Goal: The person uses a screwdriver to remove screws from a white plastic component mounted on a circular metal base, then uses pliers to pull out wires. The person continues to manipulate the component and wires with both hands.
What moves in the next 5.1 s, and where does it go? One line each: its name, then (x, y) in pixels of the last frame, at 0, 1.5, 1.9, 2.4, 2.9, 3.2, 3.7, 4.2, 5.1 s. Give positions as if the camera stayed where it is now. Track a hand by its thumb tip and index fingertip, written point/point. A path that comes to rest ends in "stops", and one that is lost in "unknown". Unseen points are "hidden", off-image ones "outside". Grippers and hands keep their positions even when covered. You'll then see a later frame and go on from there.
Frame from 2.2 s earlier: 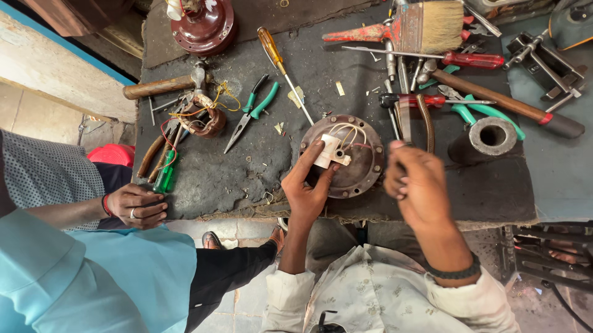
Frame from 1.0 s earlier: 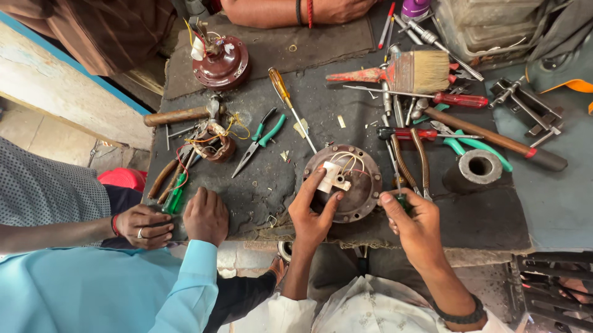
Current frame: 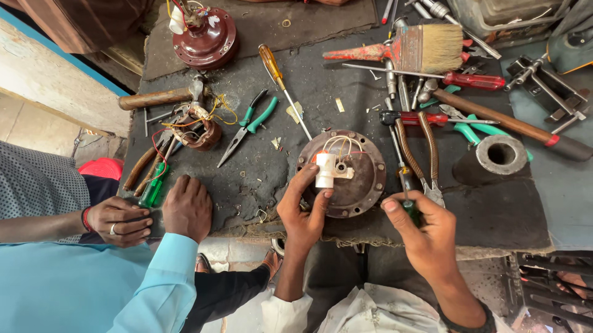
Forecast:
green-handled screwdriver: (410, 206) (418, 199) (395, 173) (393, 206) (396, 220) (393, 221) (376, 205) (395, 217) (386, 210)
white cylindrical capacitor with wires: (325, 170) (308, 128) (321, 141) stops
left hand: (328, 188)/(314, 169) (322, 127)/(307, 114) (350, 195)/(343, 156) (349, 189)/(339, 164) (349, 192)/(343, 171) stops
right hand: (389, 205)/(387, 204) (397, 197)/(396, 196) (383, 180)/(384, 149) (381, 205)/(383, 189) (387, 221)/(386, 207) (382, 222)/(384, 207) (379, 216)/(381, 201) (384, 212)/(393, 207) (386, 208)/(388, 203)

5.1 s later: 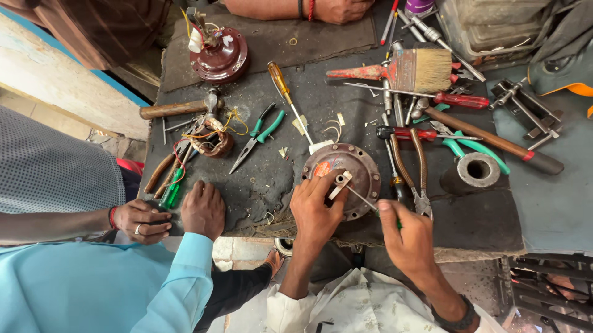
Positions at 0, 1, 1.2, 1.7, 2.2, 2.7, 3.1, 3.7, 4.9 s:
green-handled screwdriver: (378, 209) (382, 214) (380, 212) (377, 213) (372, 211) (381, 220) (394, 215) (394, 208) (373, 234)
white plastic terminal connector with ring clip: (342, 182) (342, 183) (341, 183) (342, 183) (342, 183) (345, 185) (346, 186) (343, 184) (370, 154)
left hand: (346, 190)/(339, 174) (346, 191)/(340, 174) (346, 192)/(340, 174) (346, 191)/(339, 175) (345, 193)/(339, 175) (352, 195)/(344, 173) (347, 193)/(343, 172) (338, 193)/(335, 172) (365, 164)/(359, 157)
right hand: (378, 207)/(380, 203) (375, 212)/(382, 209) (373, 214)/(382, 208) (375, 210)/(379, 207) (375, 209)/(378, 207) (372, 219)/(383, 210) (383, 212)/(393, 205) (389, 209)/(393, 199) (367, 226)/(375, 211)

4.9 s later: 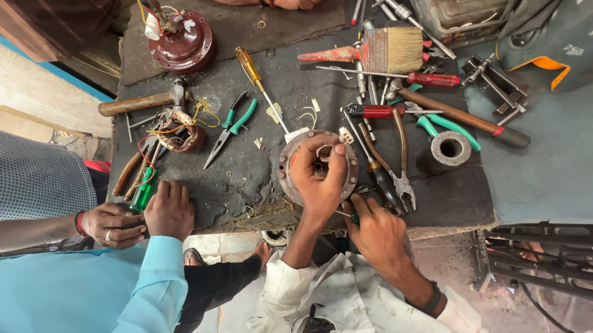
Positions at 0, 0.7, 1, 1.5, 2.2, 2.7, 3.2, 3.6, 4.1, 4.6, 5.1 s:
green-handled screwdriver: (353, 217) (365, 199) (359, 202) (364, 208) (366, 169) (358, 154) (369, 162) (363, 167) (360, 164) (362, 158) (362, 156)
white plastic terminal connector with ring clip: (344, 137) (337, 138) (332, 139) (332, 144) (330, 163) (331, 164) (335, 161) stops
black-handled screwdriver: (374, 166) (373, 159) (341, 131) stops
left hand: (338, 148)/(332, 142) (331, 147)/(325, 141) (325, 152)/(319, 146) (326, 155)/(318, 152) (319, 166)/(318, 158) (322, 166)/(322, 156) (331, 168)/(340, 149) (329, 170)/(339, 151) (325, 162)/(333, 146) (324, 165)/(336, 150) (324, 166)/(335, 151)
right hand: (347, 210)/(354, 195) (361, 193)/(368, 186) (357, 200)/(360, 184) (359, 204)/(366, 191) (343, 163)/(340, 157) (343, 162)/(339, 154) (346, 159)/(349, 155) (341, 160)/(350, 152) (340, 156)/(343, 150) (342, 155)/(347, 145) (342, 155)/(344, 145)

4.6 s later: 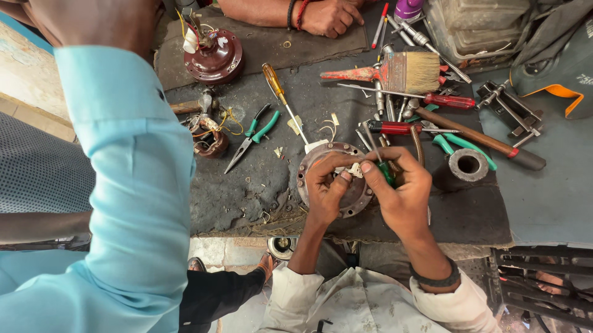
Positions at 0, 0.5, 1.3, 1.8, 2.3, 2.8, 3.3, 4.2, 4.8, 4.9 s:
green-handled screwdriver: (384, 169) (384, 167) (430, 177) (423, 179) (419, 180) (418, 179) (429, 182) (419, 180) (419, 185) (418, 185)
right hand: (365, 165)/(370, 157) (365, 165)/(367, 157) (444, 174)/(467, 162) (433, 179)/(460, 162) (428, 181)/(446, 163) (405, 179)/(457, 152) (420, 176)/(474, 157) (413, 180)/(456, 155) (402, 182)/(462, 155) (404, 185)/(465, 149)

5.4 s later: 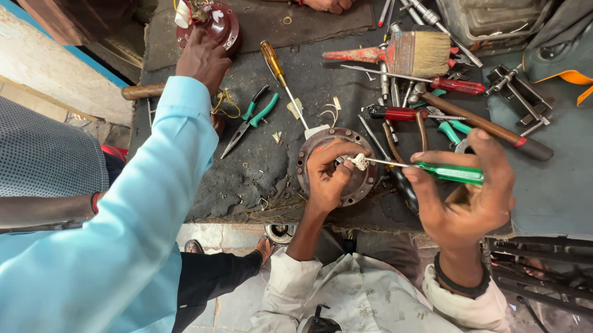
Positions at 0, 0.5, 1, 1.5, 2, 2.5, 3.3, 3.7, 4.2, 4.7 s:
right hand: (414, 167)/(483, 130) (416, 168)/(478, 132) (418, 167)/(478, 131) (416, 161)/(473, 132) (421, 163)/(474, 139) (425, 165)/(472, 149) (427, 169)/(469, 156) (422, 170)/(474, 148) (417, 171)/(485, 138) (420, 170)/(486, 141)

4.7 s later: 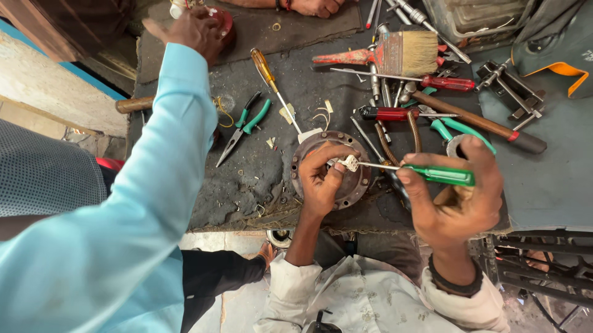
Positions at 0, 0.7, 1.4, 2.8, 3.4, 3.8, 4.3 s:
green-handled screwdriver: (421, 171) (419, 175) (419, 171) (455, 182) (397, 173) (408, 179) (405, 177)
white plastic terminal connector with ring clip: (350, 163) (349, 164) (349, 165) (347, 150) (374, 162) (373, 173) (375, 168)
left hand: (340, 165)/(352, 154) (340, 168)/(351, 155) (340, 169)/(351, 154) (342, 158)/(348, 142) (368, 172)/(369, 152) (330, 174)/(329, 152) (331, 177)/(328, 164)
right hand: (409, 171)/(471, 140) (399, 171)/(464, 137) (402, 168)/(455, 142) (441, 165)/(481, 144) (372, 169)/(380, 150) (387, 172)/(393, 163) (388, 171)/(392, 169)

